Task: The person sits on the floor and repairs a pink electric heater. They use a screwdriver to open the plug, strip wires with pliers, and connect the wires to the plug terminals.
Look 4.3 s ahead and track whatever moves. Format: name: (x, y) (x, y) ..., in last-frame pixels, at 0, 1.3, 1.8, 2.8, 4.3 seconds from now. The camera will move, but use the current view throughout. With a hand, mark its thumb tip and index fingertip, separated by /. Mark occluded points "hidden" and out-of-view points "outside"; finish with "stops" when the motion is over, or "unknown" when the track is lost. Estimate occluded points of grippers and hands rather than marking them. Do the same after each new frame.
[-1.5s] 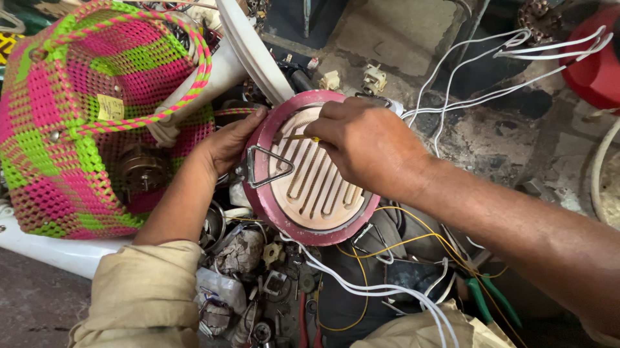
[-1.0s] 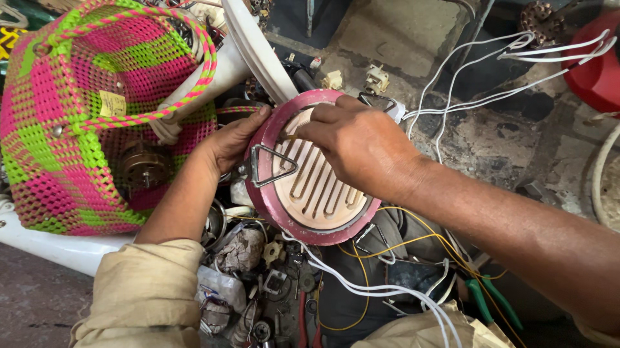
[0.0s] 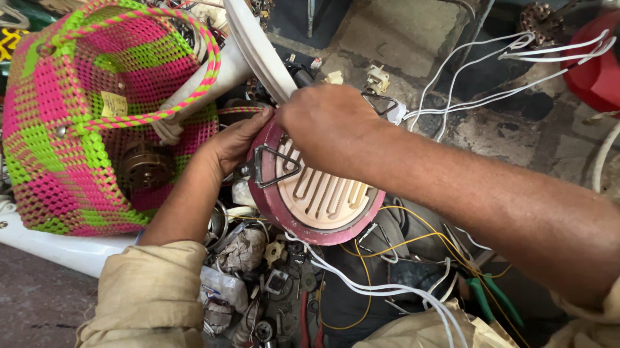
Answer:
round pink electric heater: (317, 168) (320, 170) (326, 169) (340, 164) (344, 165)
left hand: (267, 108)/(291, 122) (272, 108)/(297, 118) (290, 107)/(310, 119) (306, 101)/(318, 116) (318, 106)/(329, 125)
right hand: (311, 138)/(308, 130) (322, 139)/(297, 135) (350, 149)/(319, 140) (360, 152)/(346, 134) (371, 155)/(357, 139)

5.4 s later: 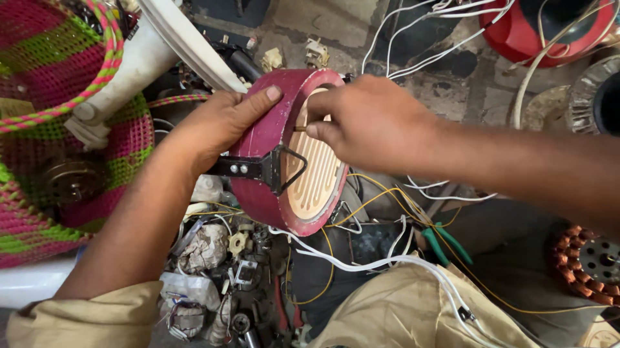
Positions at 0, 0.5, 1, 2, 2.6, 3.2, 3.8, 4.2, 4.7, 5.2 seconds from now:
round pink electric heater: (291, 153) (277, 149) (340, 81) (414, 108) (438, 84) (438, 84) (438, 84) (438, 84) (438, 95) (429, 100)
yellow-handled screwdriver: (302, 129) (372, 95) (422, 70) (458, 69) (619, 165) hidden hidden hidden hidden hidden
white two-wire power cord: (441, 53) (441, 53) (441, 53) (441, 53) (441, 53) (380, 60) (391, 24) (398, 11) (387, 27) (375, 58)
left hand: (273, 93)/(281, 116) (239, 98)/(232, 108) (279, 19)/(283, 37) (353, 108)/(368, 110) (349, 125)/(348, 107) (302, 84)/(283, 73) outside (357, 18)/(361, 18) (374, 57)/(379, 49) (379, 74)/(371, 85)
right hand: (309, 133)/(308, 123) (344, 146)/(342, 147) (400, 70)/(402, 78) (446, 76)/(467, 71) outside outside/(589, 342) outside (454, 108)/(456, 104) (464, 131)/(464, 139) (453, 117)/(441, 127)

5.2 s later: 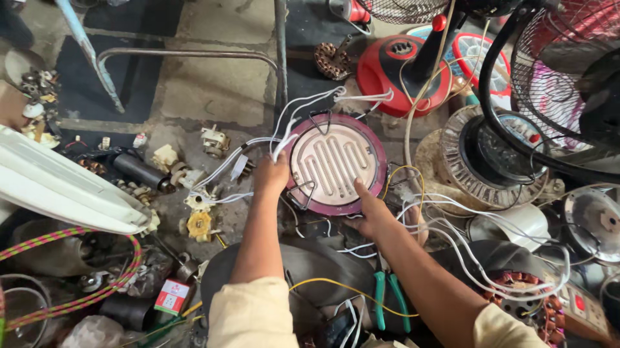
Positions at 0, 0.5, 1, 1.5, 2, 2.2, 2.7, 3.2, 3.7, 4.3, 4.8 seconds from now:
yellow-handled screwdriver: hidden hidden hidden hidden hidden (416, 184) (372, 139) (367, 143) (364, 145) (360, 147) (396, 205)
white two-wire power cord: (276, 135) (291, 104) (225, 25) (262, 130) (253, 120) (257, 124) (259, 125) (261, 126) (253, 127) (249, 126) (274, 114)
left hand: (284, 149)/(278, 156) (262, 121)/(237, 121) outside (240, 127)/(211, 140) (267, 147)/(269, 144) (261, 139)/(266, 137) (263, 129)/(270, 127) (264, 128)/(271, 125) (267, 127)/(274, 124) (271, 128)/(277, 123) (264, 140)/(250, 121)
right hand: (358, 180)/(350, 186) (368, 186)/(358, 184) (368, 187)/(361, 187) (353, 206)/(357, 200) outside/(371, 344) (425, 189)/(432, 172) (379, 147)/(371, 135) (375, 149)/(373, 140) (376, 148)/(380, 146) (377, 141)/(380, 138) (388, 217)/(376, 201)

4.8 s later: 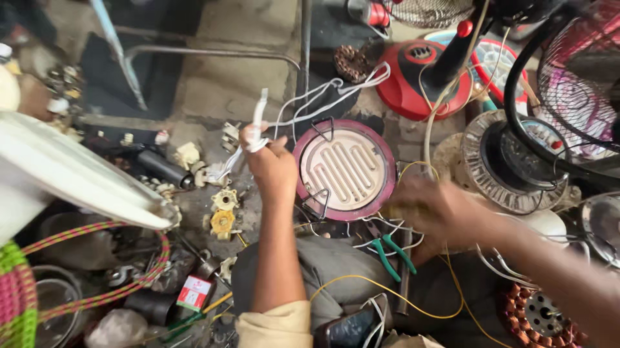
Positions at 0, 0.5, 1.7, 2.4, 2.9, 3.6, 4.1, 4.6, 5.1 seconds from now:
yellow-handled screwdriver: (407, 207) hidden hidden hidden hidden hidden outside (388, 180) (384, 179)
white two-wire power cord: (281, 121) (301, 151) (296, 179) (389, 218) (354, 259) (277, 203) stops
white three-pin plug: (264, 166) (264, 166) (264, 166) (264, 166) (246, 140) (331, 146) (333, 163) (338, 168) (339, 170)
left hand: (274, 145)/(262, 126) (309, 174)/(294, 178) (415, 214)/(409, 218) (260, 173)/(247, 154) (249, 147)/(243, 130) (339, 151)/(335, 133) (320, 141)/(344, 150) (327, 144)/(344, 152) (330, 146)/(342, 153)
right hand: (399, 219)/(387, 203) outside (429, 206)/(428, 196) (591, 188)/(569, 184) (550, 173)/(530, 173) (471, 268)/(476, 252) outside (392, 189)/(391, 173) (392, 192)/(389, 173)

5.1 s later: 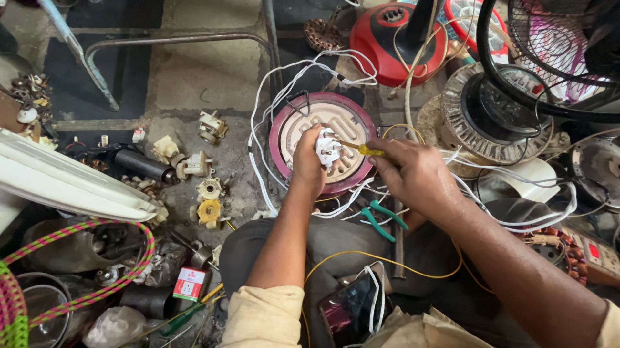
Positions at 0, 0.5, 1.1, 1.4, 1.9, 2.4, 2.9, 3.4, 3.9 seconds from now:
yellow-handled screwdriver: (366, 150) (365, 149) (362, 144) (351, 140) (361, 143) (364, 140) (363, 141) (353, 139) (359, 144)
right hand: (375, 161)/(370, 143) (370, 157)/(366, 142) (379, 163)/(356, 142) (369, 150)/(357, 140) (362, 152)/(366, 146) (355, 147)/(355, 129) (360, 152)/(356, 130) (360, 138)/(364, 133) (351, 153)/(347, 140)

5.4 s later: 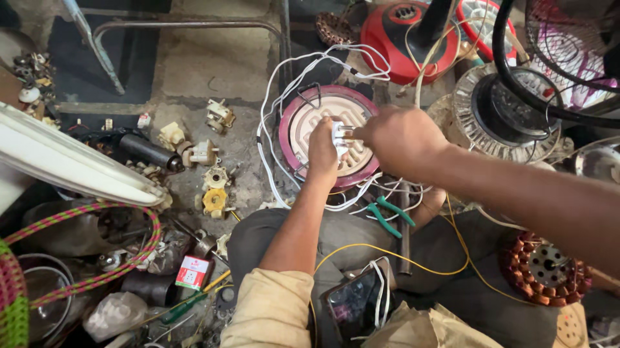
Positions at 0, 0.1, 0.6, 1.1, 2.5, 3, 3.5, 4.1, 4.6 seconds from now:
yellow-handled screwdriver: (351, 137) (352, 136) (362, 131) (359, 136) (357, 180) (344, 176) (381, 184) (377, 178) (374, 173)
white three-pin plug: (340, 137) (339, 138) (338, 135) (338, 135) (317, 139) (314, 127) (332, 131) (340, 132) (385, 127)
left hand: (326, 118)/(344, 120) (326, 118)/(344, 120) (321, 116)/(341, 119) (321, 115)/(342, 119) (294, 126)/(319, 121) (297, 127)/(320, 127) (307, 120)/(328, 116) (322, 122)/(345, 121) (284, 125)/(312, 117)
right hand: (378, 148)/(356, 135) (366, 149)/(357, 139) (352, 143)/(358, 123) (363, 144)/(359, 125) (370, 141)/(361, 146) (333, 145)/(318, 131) (357, 126)/(351, 119) (340, 134)/(349, 124) (391, 110)/(380, 118)

